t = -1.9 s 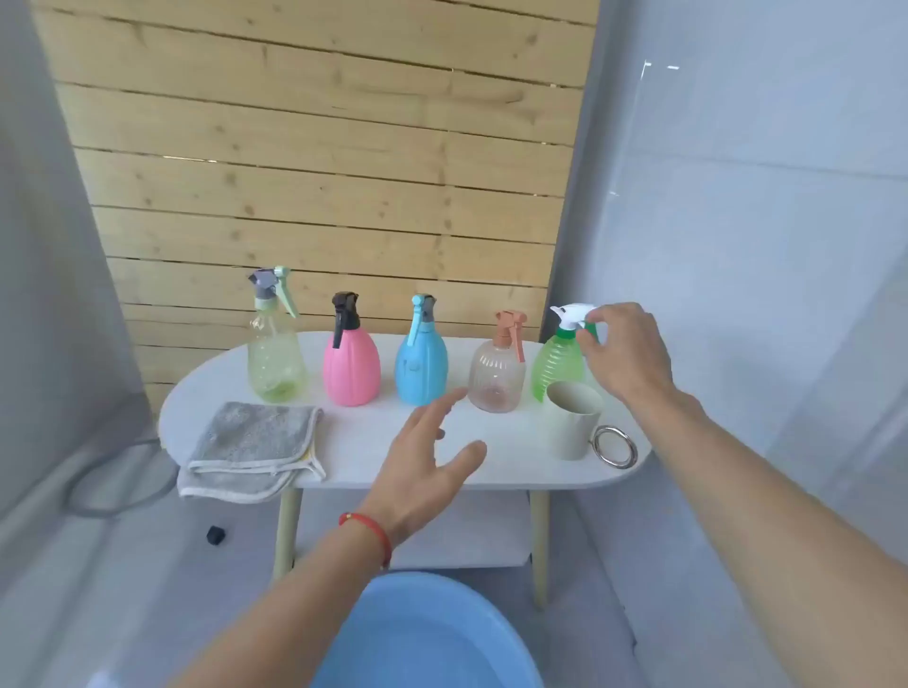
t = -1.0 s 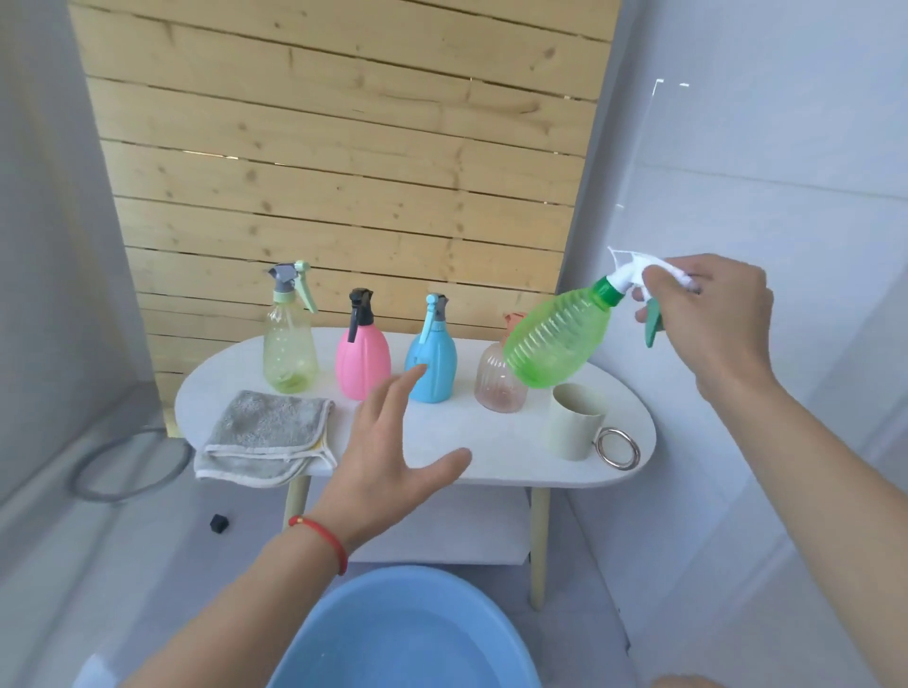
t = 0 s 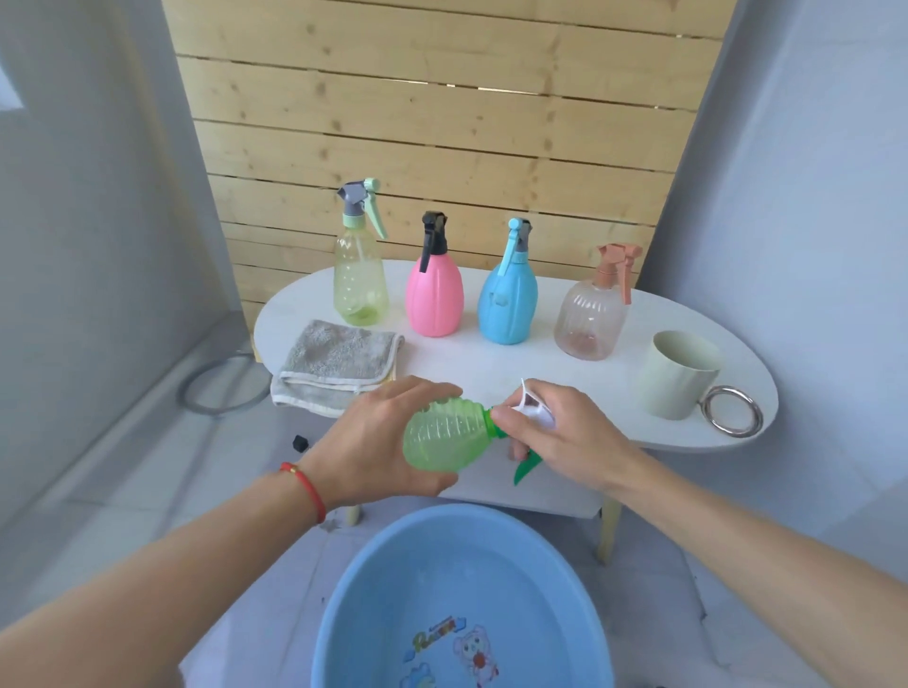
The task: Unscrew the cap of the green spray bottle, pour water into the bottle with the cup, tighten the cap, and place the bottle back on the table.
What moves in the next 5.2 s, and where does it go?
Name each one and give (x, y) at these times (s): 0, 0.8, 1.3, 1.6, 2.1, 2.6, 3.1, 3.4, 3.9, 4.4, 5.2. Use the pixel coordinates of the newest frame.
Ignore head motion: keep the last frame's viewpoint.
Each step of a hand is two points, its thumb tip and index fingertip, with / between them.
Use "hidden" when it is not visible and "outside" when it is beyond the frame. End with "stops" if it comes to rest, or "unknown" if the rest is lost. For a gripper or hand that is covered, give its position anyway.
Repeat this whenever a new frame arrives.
green ribbed spray bottle: (447, 434) (413, 412) (396, 407) (412, 417) (462, 459) (434, 588) (400, 673) (400, 680) (422, 675) (429, 674) (430, 683)
white and green spray cap: (529, 417) (563, 379) stops
cream cup with metal ring handle: (678, 374) (678, 374) (678, 374) (678, 374) (680, 374) (581, 536) (518, 635) (503, 657) (498, 639) (483, 635) (492, 620)
left hand: (451, 478)/(461, 391) (421, 447)/(423, 371) (410, 434)/(394, 367) (429, 448)/(414, 381) (485, 489)/(465, 422) (462, 609)/(423, 556) outside/(394, 635) outside/(395, 649) outside/(420, 643) outside/(427, 644) outside/(426, 648)
right hand: (492, 414)/(512, 421) (535, 394)/(531, 368) (554, 395)/(541, 379) (557, 385)/(550, 364) (738, 387)/(722, 422) (643, 538)/(650, 573) outside outside (538, 666)/outside (523, 659)/(560, 686) (525, 642)/(552, 681)

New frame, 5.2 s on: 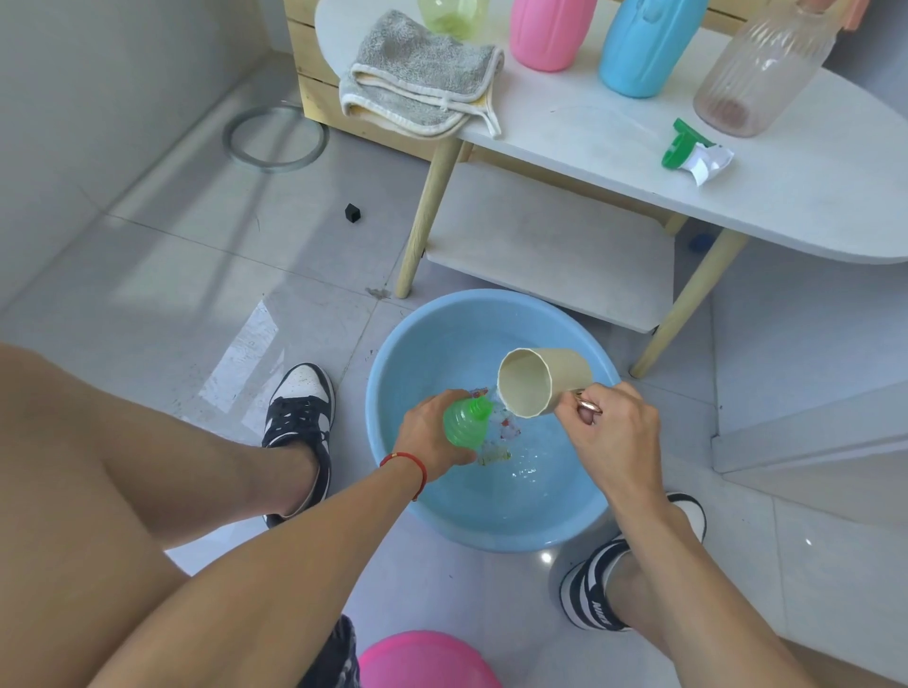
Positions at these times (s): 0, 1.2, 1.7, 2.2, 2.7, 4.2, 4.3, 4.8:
cream cup with metal ring handle: (542, 380) (552, 369) (548, 366) (552, 372) (541, 422) (527, 393) (530, 393) (535, 391)
right hand: (570, 402)/(593, 431) (585, 384)/(591, 415) (576, 387)/(585, 418) (573, 393)/(579, 419) (555, 472)/(539, 472) (553, 415)/(576, 435) (552, 416)/(577, 435) (563, 408)/(579, 430)

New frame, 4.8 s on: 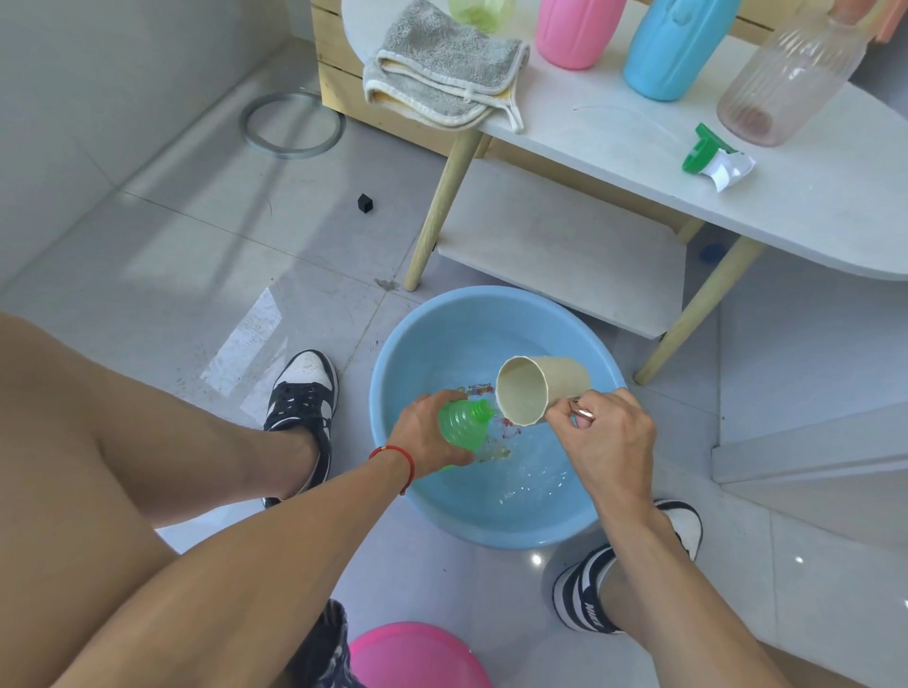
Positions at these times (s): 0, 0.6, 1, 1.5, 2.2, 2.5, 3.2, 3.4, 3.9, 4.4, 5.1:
cream cup with metal ring handle: (541, 389) (550, 383) (551, 381) (548, 376) (543, 373) (561, 407) (530, 416) (538, 399) (533, 385) (536, 387) (540, 386)
right hand: (568, 408)/(583, 430) (583, 393)/(590, 428) (583, 391)/(588, 422) (580, 388)/(582, 421) (574, 394)/(581, 426) (570, 435)/(574, 449) (562, 431)/(594, 463) (573, 421)/(609, 449) (565, 407)/(591, 435) (563, 408)/(585, 432) (570, 399)/(585, 427)

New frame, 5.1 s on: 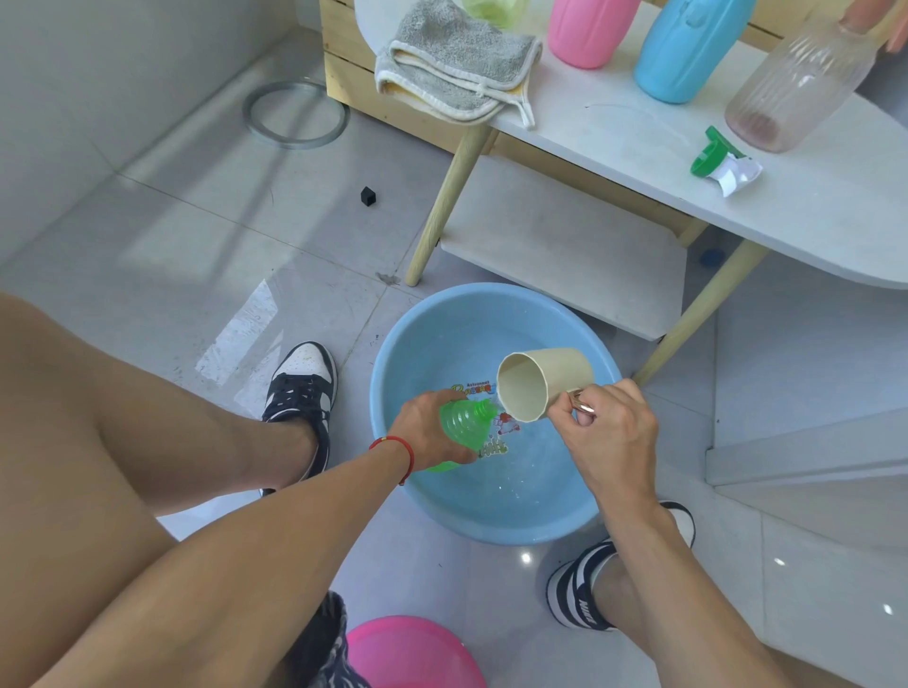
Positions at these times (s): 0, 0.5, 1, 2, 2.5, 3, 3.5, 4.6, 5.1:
green ribbed spray bottle: (465, 426) (465, 425) (465, 426) (463, 427) (469, 421) (472, 411) (490, 380) (626, 189) (554, 179)
white and green spray cap: (726, 166) (726, 166) (726, 166) (726, 166) (726, 166) (726, 166) (726, 166) (726, 166) (760, 187)
cream cup with metal ring handle: (543, 383) (544, 379) (540, 380) (537, 373) (534, 367) (567, 379) (626, 342) (897, 174) (897, 174)
left hand: (477, 453)/(462, 394) (477, 453)/(463, 394) (475, 454)/(462, 395) (476, 454)/(463, 394) (485, 451)/(470, 390) (488, 437)/(474, 382) (526, 396)/(501, 341) (664, 202)/(659, 151) (594, 191)/(581, 145)
right hand: (572, 397)/(588, 424) (576, 393)/(590, 425) (573, 387)/(580, 421) (568, 383)/(574, 417) (564, 385)/(575, 421) (597, 382)/(606, 417) (659, 334)/(684, 368) (820, 161)/(832, 117) (750, 184)/(742, 151)

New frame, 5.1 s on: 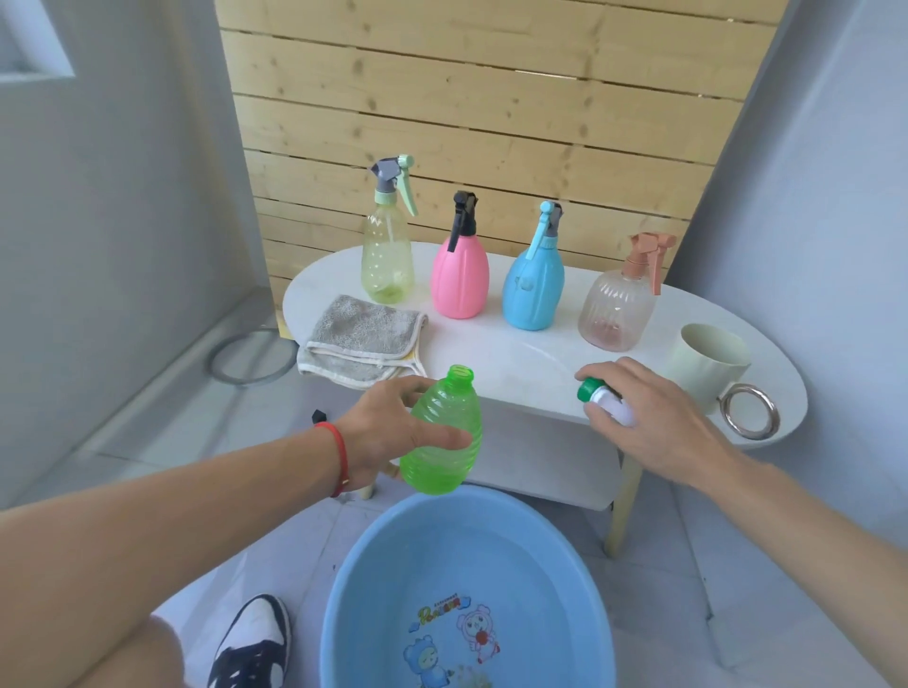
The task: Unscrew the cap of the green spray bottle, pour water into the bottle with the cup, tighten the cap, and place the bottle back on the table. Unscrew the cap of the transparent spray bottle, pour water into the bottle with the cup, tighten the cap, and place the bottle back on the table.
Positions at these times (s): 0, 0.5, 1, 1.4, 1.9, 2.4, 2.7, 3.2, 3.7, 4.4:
green ribbed spray bottle: (441, 433) (442, 449) (469, 474) (462, 479) (457, 474) (456, 466) (464, 458) (566, 408) (761, 240) (703, 309)
white and green spray cap: (606, 400) (619, 428) (555, 415) (531, 433) (520, 439) (519, 431) (530, 413) (616, 312) (836, 135) (737, 257)
left hand: (471, 440)/(459, 399) (473, 458)/(457, 416) (486, 499)/(491, 435) (485, 503)/(489, 436) (480, 500)/(477, 430) (478, 491)/(476, 423) (489, 476)/(481, 417) (606, 408)/(567, 358) (576, 316)/(568, 318) (639, 318)/(605, 261)
right hand: (596, 402)/(581, 379) (609, 435)/(583, 413) (549, 435)/(533, 407) (511, 448)/(527, 442) (474, 429)/(527, 442) (487, 443)/(516, 441) (485, 417)/(511, 427) (549, 440)/(558, 363) (730, 245)/(779, 211) (688, 323)/(702, 296)

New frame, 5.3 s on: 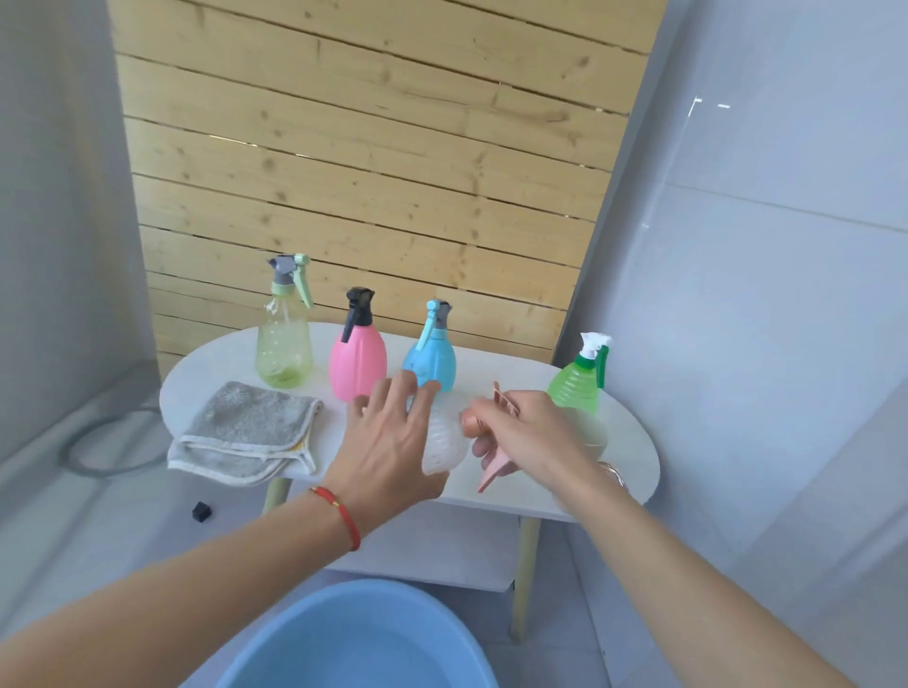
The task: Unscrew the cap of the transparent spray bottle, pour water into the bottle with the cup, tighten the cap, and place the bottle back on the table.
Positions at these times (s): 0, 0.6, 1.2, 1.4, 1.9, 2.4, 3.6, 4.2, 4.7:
cream cup with metal ring handle: (587, 431) (587, 431) (587, 431) (587, 431) (587, 431) (587, 431) (447, 613) outside outside
transparent ribbed spray bottle: (440, 436) (378, 495) (351, 498) (318, 484) (299, 484) (315, 487) outside outside outside
salmon orange spray cap: (488, 424) (427, 486) (441, 480) (480, 471) (475, 434) (465, 460) (474, 455) stops
left hand: (433, 487)/(428, 397) (374, 551)/(387, 456) (361, 545)/(362, 447) (328, 525)/(317, 431) (315, 511)/(294, 423) (330, 517)/(309, 431) outside/(312, 633) outside outside
right hand: (473, 409)/(470, 433) (410, 500)/(422, 475) (410, 486)/(421, 475) (451, 475)/(459, 468) (452, 438)/(460, 427) (452, 468)/(451, 442) (498, 608)/(525, 661) outside outside

